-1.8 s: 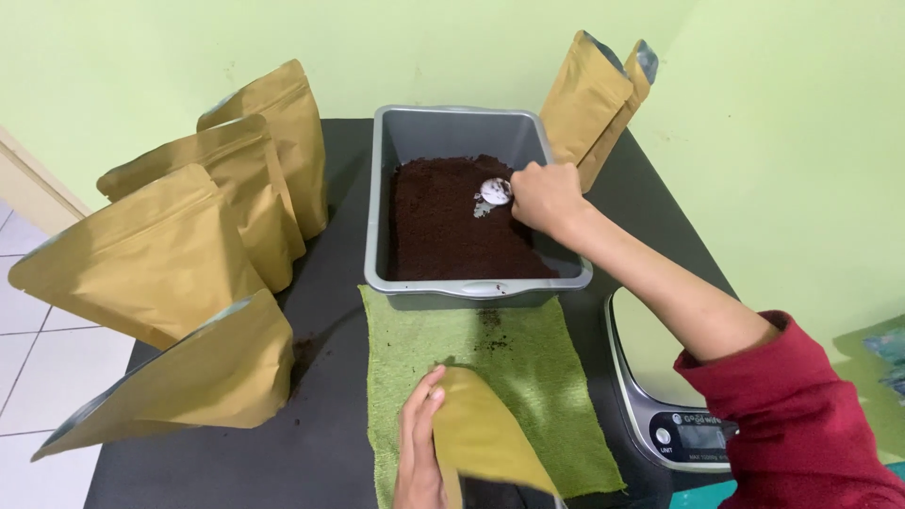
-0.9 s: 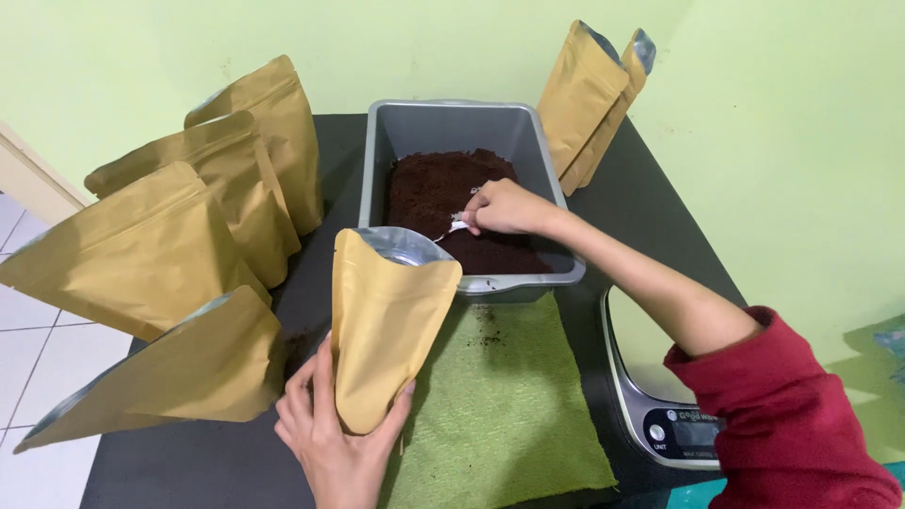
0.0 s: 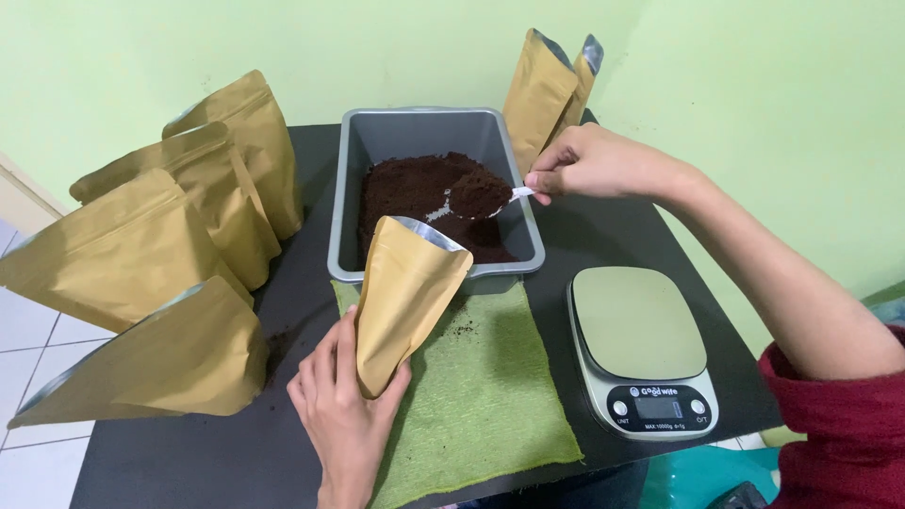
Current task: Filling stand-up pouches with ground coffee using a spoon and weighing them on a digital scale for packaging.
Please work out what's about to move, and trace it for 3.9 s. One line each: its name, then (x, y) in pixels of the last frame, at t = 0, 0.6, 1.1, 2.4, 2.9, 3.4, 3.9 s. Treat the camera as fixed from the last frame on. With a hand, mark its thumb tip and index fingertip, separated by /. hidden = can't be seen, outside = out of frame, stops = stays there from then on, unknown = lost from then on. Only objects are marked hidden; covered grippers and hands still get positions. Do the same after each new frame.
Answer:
kraft paper stand-up pouch: (404, 297) (413, 302) (381, 302) (408, 300) (410, 302) (398, 302) (382, 302)
white plastic spoon: (518, 194) (453, 248) (472, 173) (499, 191) (455, 245) (452, 232) (454, 171)
left hand: (402, 358)/(351, 311) (405, 361)/(356, 315) (390, 362)/(323, 322) (402, 364)/(349, 315) (403, 365)/(350, 317) (397, 364)/(337, 319) (390, 363)/(317, 323)
right hand: (528, 182)/(551, 208) (460, 249)/(476, 254) (493, 170)/(498, 176) (510, 178)/(521, 201) (457, 239)/(463, 253) (466, 228)/(459, 224) (482, 170)/(475, 172)

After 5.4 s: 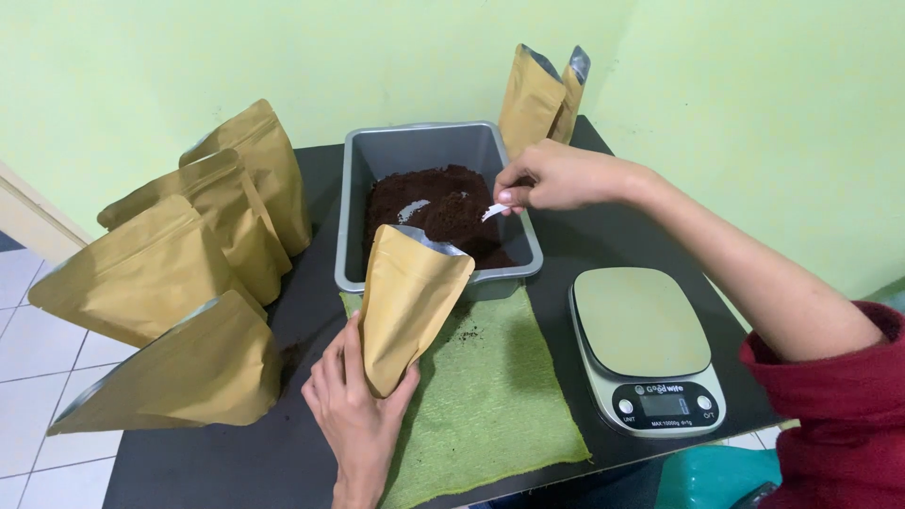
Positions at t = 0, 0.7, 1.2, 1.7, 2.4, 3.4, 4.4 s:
kraft paper stand-up pouch: (410, 303) (409, 285) (420, 282) (426, 277) (410, 281) (405, 283) (408, 236)
white plastic spoon: (493, 211) (451, 213) (464, 207) (469, 204) (478, 200) (434, 206) hidden
left hand: (412, 361)/(353, 317) (413, 351)/(349, 305) (424, 345)/(362, 297) (421, 345)/(367, 295) (413, 341)/(354, 303) (412, 341)/(346, 303) (431, 306)/(349, 257)
right hand: (502, 196)/(509, 215) (465, 213)/(457, 207) (493, 189)/(486, 194) (463, 230)/(466, 237) (486, 188)/(497, 207) (450, 202)/(447, 194) (477, 195)/(475, 203)

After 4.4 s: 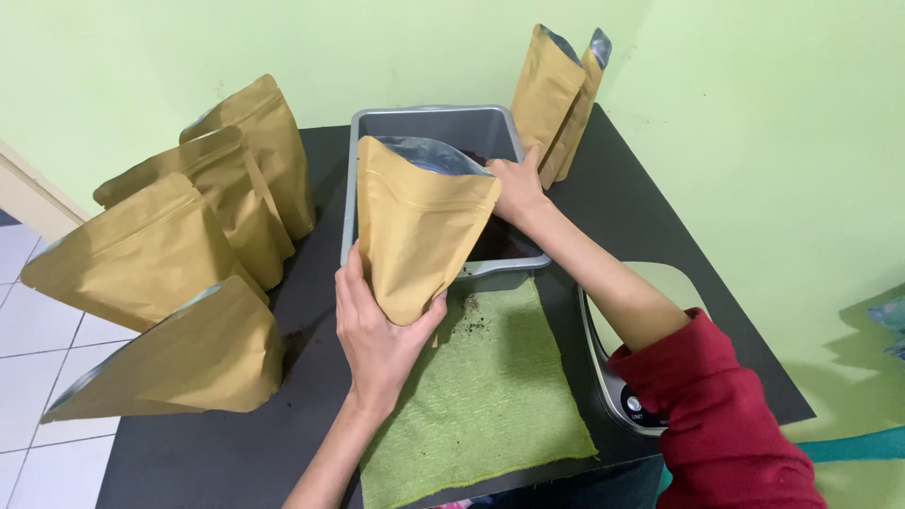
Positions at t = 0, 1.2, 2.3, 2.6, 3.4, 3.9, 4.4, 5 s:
white plastic spoon: hidden hidden (526, 120) (491, 154) (506, 209) (506, 196) (507, 181) (509, 122)
left hand: (441, 295)/(358, 242) (441, 292)/(374, 244) (420, 291)/(363, 247) stops
right hand: (487, 182)/(484, 190) (475, 187)/(480, 191) (537, 111)/(545, 131) (495, 143)/(512, 155) (515, 168)/(511, 182) (461, 240)/(464, 223) (511, 172)/(510, 182) (516, 106)/(536, 126)

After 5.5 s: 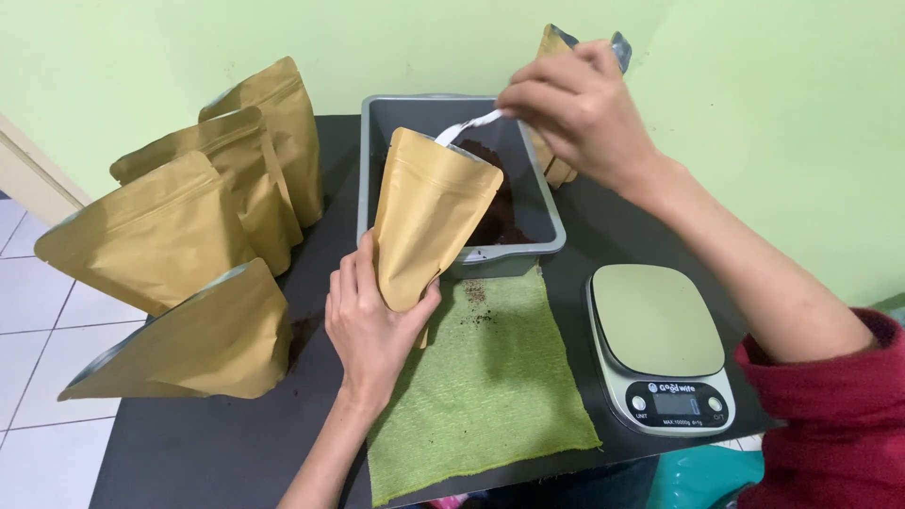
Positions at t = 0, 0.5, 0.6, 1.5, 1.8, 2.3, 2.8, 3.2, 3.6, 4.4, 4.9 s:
kraft paper stand-up pouch: (430, 212) (437, 215) (457, 219) (468, 137) (477, 121) (497, 271) (497, 309) (495, 305) (692, 273) (715, 255) (715, 255)
white plastic spoon: (474, 123) (505, 225) (506, 225) (516, 229) stops
left hand: (430, 279)/(372, 235) (448, 291)/(383, 238) (462, 297)/(393, 237) (431, 145)/(424, 104) (421, 144)/(425, 111) (449, 272)/(457, 253) (445, 341)/(460, 326) (454, 343)/(459, 343) (450, 375)/(456, 346) (456, 388)/(463, 360) (460, 384)/(465, 361)
right hand: (500, 110)/(505, 101) (520, 212)/(521, 209) (519, 222)/(527, 222) (496, 143)/(519, 188) (501, 140)/(534, 187) (539, 298)/(554, 321) (540, 337)/(542, 346) (531, 339)/(522, 335) (694, 319)/(692, 338) (573, 426)/(560, 423) (537, 398)/(538, 413)

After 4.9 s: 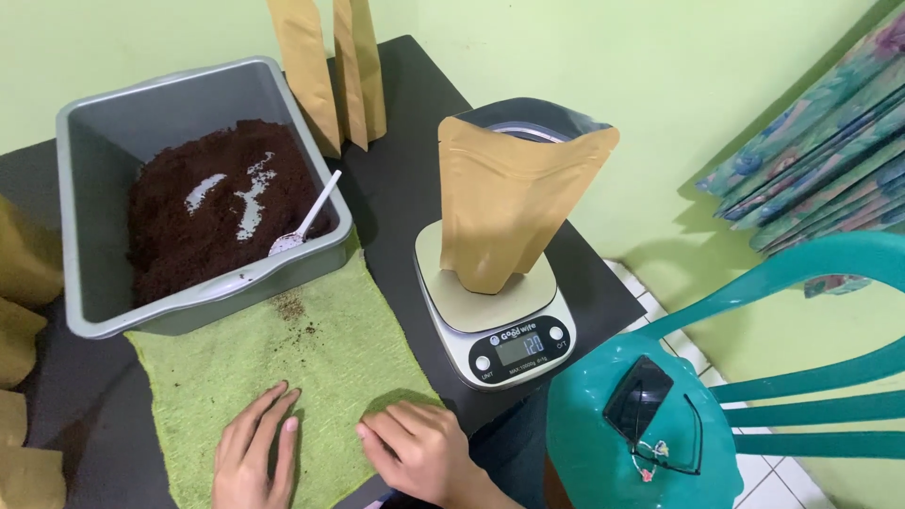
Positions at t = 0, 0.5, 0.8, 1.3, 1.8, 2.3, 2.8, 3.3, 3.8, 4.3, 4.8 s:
kraft paper stand-up pouch: (509, 195) (509, 195) (509, 195) (509, 195) (503, 214) (188, 245) outside outside (6, 90) (24, 66) (19, 68)
white plastic spoon: (308, 218) (308, 218) (308, 218) (308, 218) (308, 218) (308, 218) (308, 218) (308, 218) (308, 218) (295, 235) (276, 218)
left hand: (295, 424)/(299, 394) (288, 414)/(297, 391) (283, 412)/(294, 392) (279, 431)/(291, 403) (284, 443)/(274, 394) (313, 348)/(20, 328) (56, 105)/outside (90, 121)/outside (114, 162)/outside (127, 183)/outside (120, 183)/outside
right hand: (361, 421)/(371, 433) (367, 417)/(379, 430) (370, 413)/(385, 430) (507, 377)/(500, 372) (543, 234)/(533, 256) (286, 278)/(313, 310) (259, 220)/(279, 213) (281, 278)/(271, 263) (270, 309)/(253, 266) (312, 221)/(318, 222) (265, 201)/(270, 201)

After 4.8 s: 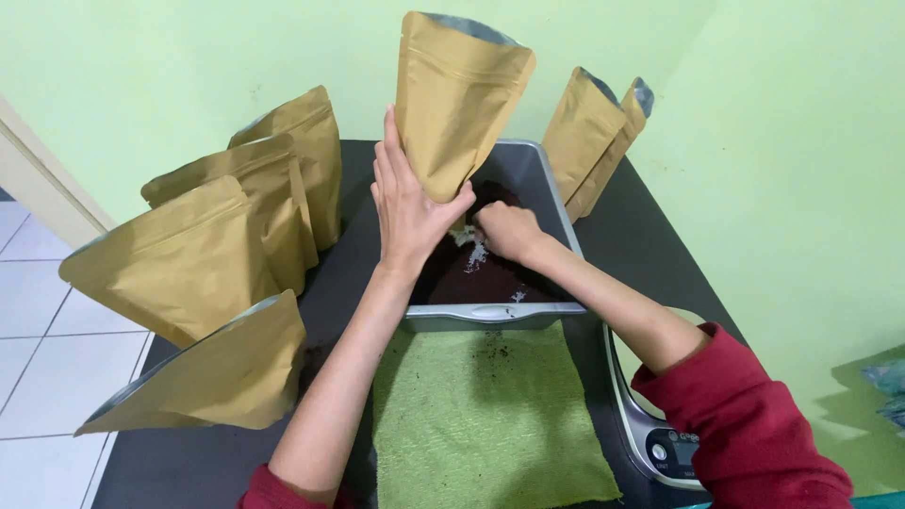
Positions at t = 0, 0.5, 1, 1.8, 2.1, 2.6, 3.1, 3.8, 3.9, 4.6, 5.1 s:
kraft paper stand-up pouch: (455, 105) (453, 102) (454, 107) (454, 112) (456, 113) (493, 129) (488, 127) (477, 122) (476, 120) (491, 129) (469, 121)
white plastic spoon: (516, 249) (506, 231) (525, 226) (501, 245) (526, 240) (645, 88) (581, 40) (514, 253) (525, 245) (589, 73) (590, 155)
left hand: (465, 190)/(384, 105) (465, 184)/(385, 107) (468, 185)/(391, 111) (468, 184)/(389, 112) (470, 188)/(395, 113) (481, 208)/(434, 124) (480, 205)/(427, 123) (475, 197)/(415, 120) (475, 196)/(415, 121) (481, 208)/(431, 123) (474, 197)/(414, 119)
right hand: (487, 232)/(487, 233) (518, 220)/(521, 231) (550, 216)/(547, 233) (519, 235)/(528, 250) (546, 228)/(546, 248) (678, 79)/(675, 104) (629, 53)/(629, 46) (535, 244)/(532, 253) (541, 233)/(549, 251) (620, 64)/(620, 86) (632, 163)/(631, 168)

